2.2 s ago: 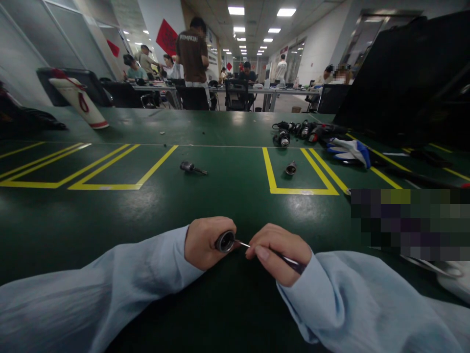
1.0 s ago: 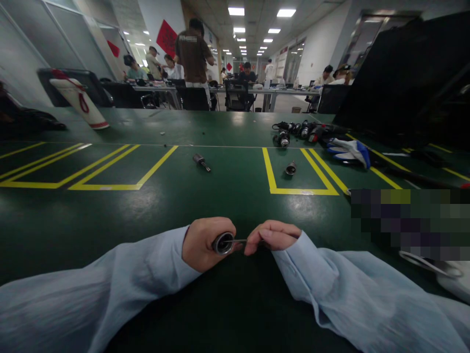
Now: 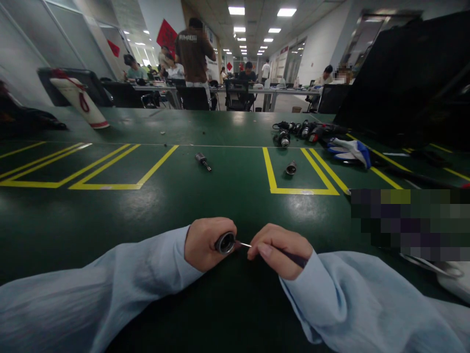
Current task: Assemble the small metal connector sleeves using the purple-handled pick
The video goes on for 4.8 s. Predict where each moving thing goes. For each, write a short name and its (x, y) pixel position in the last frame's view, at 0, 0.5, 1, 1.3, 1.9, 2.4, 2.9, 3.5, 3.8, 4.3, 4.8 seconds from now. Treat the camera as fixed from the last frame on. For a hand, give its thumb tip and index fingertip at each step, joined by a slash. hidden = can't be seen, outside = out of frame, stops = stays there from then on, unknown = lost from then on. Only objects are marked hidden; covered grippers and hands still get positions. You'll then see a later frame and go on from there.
purple-handled pick: (274, 252) (261, 240) (265, 242) (268, 242) (272, 252) (262, 240) (266, 243) (267, 244) (261, 240) (264, 241) (266, 241)
right hand: (259, 246)/(250, 260) (262, 230)/(254, 243) (259, 236)/(251, 251) (261, 235)/(253, 248) (259, 251)/(246, 259) (260, 234)/(250, 246) (257, 240)/(247, 250) (257, 243)/(246, 252) (259, 233)/(251, 245) (258, 239)/(247, 250) (264, 236)/(255, 249)

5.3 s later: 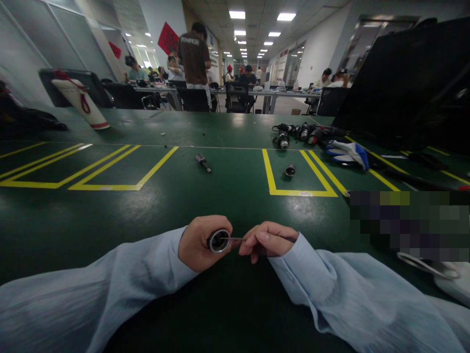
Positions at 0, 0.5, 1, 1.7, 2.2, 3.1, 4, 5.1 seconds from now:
purple-handled pick: (259, 239) (262, 244) (263, 239) (262, 249) (262, 248) (261, 245) (259, 239) (262, 241)
right hand: (258, 234)/(249, 246) (256, 239)/(247, 250) (264, 233)/(253, 244) (251, 249)/(241, 252) (251, 251)/(241, 253) (251, 244)/(242, 249) (257, 235)/(246, 244) (257, 237)/(247, 250)

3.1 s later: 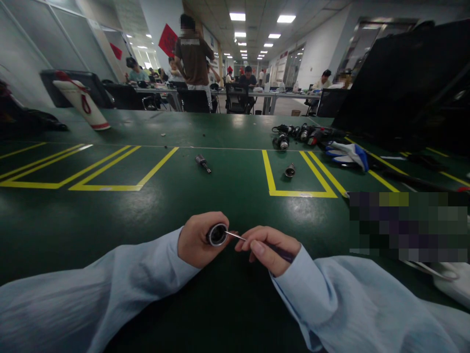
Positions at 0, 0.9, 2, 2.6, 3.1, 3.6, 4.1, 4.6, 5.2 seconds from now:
right hand: (251, 245)/(242, 250) (256, 236)/(246, 245) (257, 238)/(247, 251) (259, 231)/(250, 248) (257, 232)/(249, 248) (262, 232)/(252, 247) (253, 245)/(242, 252) (253, 245)/(244, 252) (257, 238)/(247, 249)

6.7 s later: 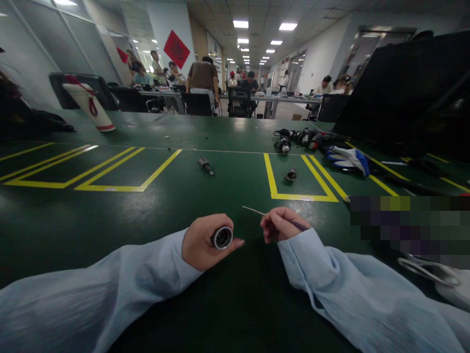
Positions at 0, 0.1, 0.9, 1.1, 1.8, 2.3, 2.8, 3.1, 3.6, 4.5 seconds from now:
purple-handled pick: (274, 217) (270, 227) (294, 190) (303, 185) (326, 174) (327, 175) (297, 189) (257, 227) (258, 242) (255, 242)
metal connector sleeve: (222, 237) (229, 240) (271, 194) (282, 190) (306, 182) (307, 183) (304, 185) stops
metal connector sleeve: (206, 166) (206, 166) (206, 166) (206, 166) (216, 191) (219, 224) (211, 223) (212, 229) (211, 230) (214, 241)
left hand: (241, 242)/(230, 240) (243, 249)/(238, 237) (226, 201)/(222, 176) (210, 163)/(202, 153) (221, 200)/(216, 183) (222, 229)/(224, 207) (223, 228)/(224, 213) (226, 235)/(222, 228) (226, 230)/(219, 231) (231, 244)/(222, 244)
right hand: (270, 215)/(267, 221) (260, 226)/(255, 232) (276, 203)/(285, 201) unknown

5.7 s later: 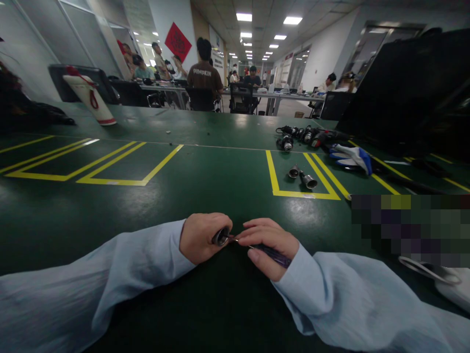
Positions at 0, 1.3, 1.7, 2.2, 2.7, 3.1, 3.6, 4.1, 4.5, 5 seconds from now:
purple-handled pick: (261, 249) (257, 233) (261, 254) (258, 231) (267, 230) (261, 220) (265, 228) (262, 221) (265, 229) (263, 225)
metal connector sleeve: (221, 235) (218, 234) (222, 238) (217, 229) (229, 220) (226, 221) (228, 231) (225, 218) (228, 226) (225, 221)
left hand: (230, 238)/(225, 239) (235, 239)/(227, 239) (229, 237)/(227, 237) (235, 232)/(227, 232) (238, 220)/(233, 223) (239, 221)/(233, 224) (236, 229)/(234, 231) (238, 221)/(232, 223) (238, 228)/(233, 231) (239, 225)/(232, 226)
right hand: (250, 253)/(238, 247) (257, 234)/(245, 230) (250, 255)/(235, 251) (256, 232)/(245, 229) (255, 231)/(242, 232) (264, 220)/(253, 220) (257, 231)/(245, 231) (263, 218)/(252, 218) (257, 228)/(245, 229) (259, 223)/(248, 223)

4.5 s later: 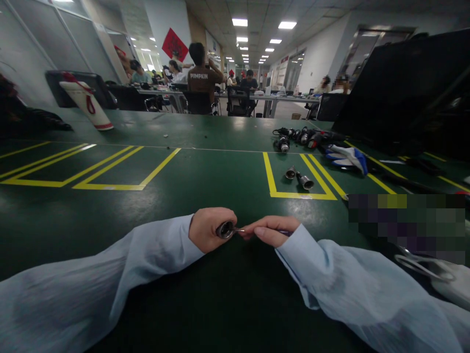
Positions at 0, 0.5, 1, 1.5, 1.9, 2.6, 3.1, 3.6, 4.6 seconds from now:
purple-handled pick: (261, 231) (259, 227) (257, 226) (261, 234) (257, 228) (257, 228) (262, 236) (264, 251) (257, 230)
right hand: (253, 231)/(242, 232) (255, 225)/(245, 225) (259, 225)/(247, 224) (252, 232)/(242, 232) (258, 225)/(247, 225) (255, 230)/(244, 225) (252, 236)/(241, 233) (251, 245)/(235, 245) (258, 228)/(247, 230)

